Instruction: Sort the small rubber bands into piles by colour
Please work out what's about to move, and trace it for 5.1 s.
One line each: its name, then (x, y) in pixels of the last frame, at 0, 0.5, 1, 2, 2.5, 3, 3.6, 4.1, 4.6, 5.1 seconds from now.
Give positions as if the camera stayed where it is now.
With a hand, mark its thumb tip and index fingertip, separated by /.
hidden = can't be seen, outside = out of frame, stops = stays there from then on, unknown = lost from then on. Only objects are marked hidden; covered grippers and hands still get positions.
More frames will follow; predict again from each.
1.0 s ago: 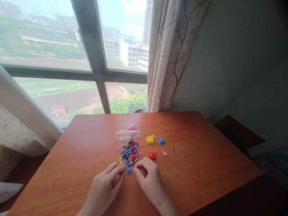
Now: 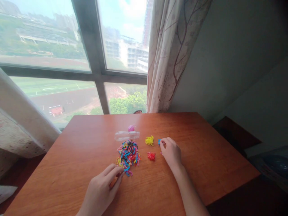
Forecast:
blue rubber band: hidden hidden hidden hidden hidden hidden hidden (125, 175) (125, 174) (153, 152)
right hand: (163, 142)/(161, 144) (163, 143)/(161, 146) (165, 148)/(162, 150) (142, 177)/(138, 180) (142, 179)/(139, 182) (140, 178)/(137, 181) (136, 172)/(133, 174) (136, 172)/(133, 174) (129, 177)/(125, 178) (156, 155)/(154, 156)

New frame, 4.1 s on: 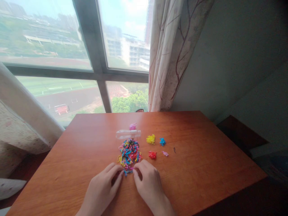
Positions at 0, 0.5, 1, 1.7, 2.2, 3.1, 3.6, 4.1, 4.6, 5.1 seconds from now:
blue rubber band: (126, 173) (126, 172) (154, 151) (162, 139) hidden hidden hidden hidden hidden hidden
left hand: (121, 173)/(124, 174) (121, 172)/(124, 173) (121, 172)/(124, 173) (121, 173)/(124, 173) (121, 173)/(123, 173) (121, 164)/(124, 165) (121, 164)/(124, 166) (123, 165)/(125, 167) (123, 168)/(125, 169) (123, 173)/(126, 173)
right hand: (137, 170)/(134, 172) (129, 175)/(125, 176) (157, 154)/(155, 155) (166, 141)/(163, 141) (153, 159)/(150, 161) (142, 174)/(138, 177) (142, 174)/(138, 177) (142, 173)/(138, 177) (141, 173)/(139, 177) (139, 171)/(136, 173)

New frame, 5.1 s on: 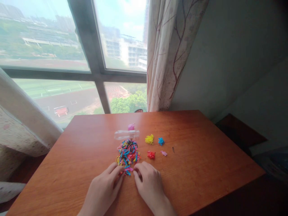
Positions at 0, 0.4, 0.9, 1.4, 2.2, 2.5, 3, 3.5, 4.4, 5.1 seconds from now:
pink rubber band: (131, 170) (130, 170) (138, 164) (166, 141) (165, 153) (166, 153) hidden hidden hidden hidden
left hand: (122, 173)/(125, 173) (122, 177)/(124, 179) (121, 176)/(125, 175) (122, 176)/(126, 175) (121, 176)/(125, 176) (122, 175)/(126, 175) (121, 176)/(125, 176) (118, 173)/(120, 172) (114, 171)/(117, 171) (118, 173)/(119, 176)
right hand: (137, 172)/(135, 173) (136, 171)/(133, 174) (143, 168)/(140, 171) (169, 143)/(168, 146) (168, 153)/(167, 156) (169, 154)/(167, 157) (165, 158)/(163, 161) (137, 177)/(134, 181) (138, 170)/(135, 171) (131, 174)/(128, 177)

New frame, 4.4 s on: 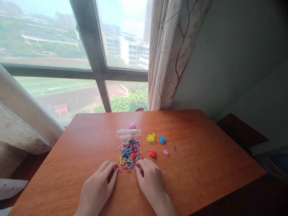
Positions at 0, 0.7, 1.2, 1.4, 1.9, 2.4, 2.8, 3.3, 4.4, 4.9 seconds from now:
red rubber band: hidden hidden (135, 167) (150, 158) (154, 155) hidden hidden hidden hidden hidden
black rubber band: hidden hidden hidden hidden hidden hidden (125, 169) (129, 168) (161, 136) (176, 147)
left hand: (116, 169)/(118, 170) (120, 171)/(121, 174) (120, 171)/(121, 172) (121, 171)/(122, 171) (121, 171)/(121, 172) (121, 172)/(123, 171) (121, 173)/(124, 172) (125, 172)/(129, 172) (158, 140)/(157, 142) (174, 149)/(173, 143)
right hand: (140, 168)/(137, 170) (133, 172)/(130, 175) (138, 170)/(135, 174) (151, 162)/(149, 166) (156, 157)/(154, 160) (154, 164)/(149, 165) (153, 165)/(148, 161) (145, 171)/(140, 172) (145, 172)/(140, 173) (146, 175)/(142, 176)

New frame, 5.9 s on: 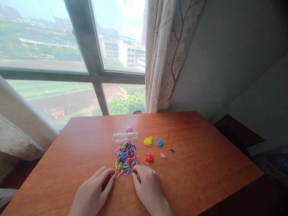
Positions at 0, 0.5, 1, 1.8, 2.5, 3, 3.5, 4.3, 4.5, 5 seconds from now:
blue rubber band: (130, 172) (131, 172) (151, 152) hidden hidden hidden hidden hidden hidden hidden
red rubber band: hidden hidden hidden hidden hidden (138, 165) (136, 165) (141, 170) (142, 171) (144, 172)
left hand: (114, 176)/(116, 177) (117, 178)/(119, 180) (118, 179)/(120, 180) (117, 178)/(119, 180) (117, 177)/(119, 180) (117, 178)/(119, 180) (117, 179)/(121, 178) (125, 175)/(130, 174) (125, 174)/(129, 174) (127, 168)/(128, 171)
right hand: (136, 175)/(133, 176) (137, 173)/(134, 176) (155, 153)/(153, 156) (159, 151)/(157, 151) (141, 164)/(138, 166) (141, 166)/(139, 167) (139, 166)/(136, 169) (146, 172)/(142, 176) (148, 173)/(144, 178) (150, 175)/(146, 179)

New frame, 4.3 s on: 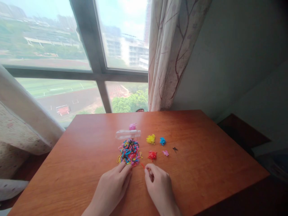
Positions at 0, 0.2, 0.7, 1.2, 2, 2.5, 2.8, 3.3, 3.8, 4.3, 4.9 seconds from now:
red rubber band: (144, 167) (145, 167) (147, 169) (154, 159) hidden hidden hidden hidden hidden hidden hidden
left hand: (128, 171)/(133, 170) (129, 170)/(132, 170) (131, 165)/(131, 167) (128, 168)/(131, 169) (131, 168)/(133, 171) (149, 160)/(150, 163) (150, 160)/(149, 163) (143, 162)/(144, 164) (146, 167)/(150, 166) (147, 165)/(149, 166) (149, 165)/(150, 167)
right hand: (148, 169)/(145, 172) (150, 170)/(147, 175) (153, 171)/(149, 175) (158, 164)/(155, 166) (158, 163)/(155, 167) (159, 169)/(156, 172) (159, 169)/(156, 172) (158, 165)/(155, 165) (158, 160)/(155, 164) (156, 161)/(154, 165) (159, 160)/(157, 164)

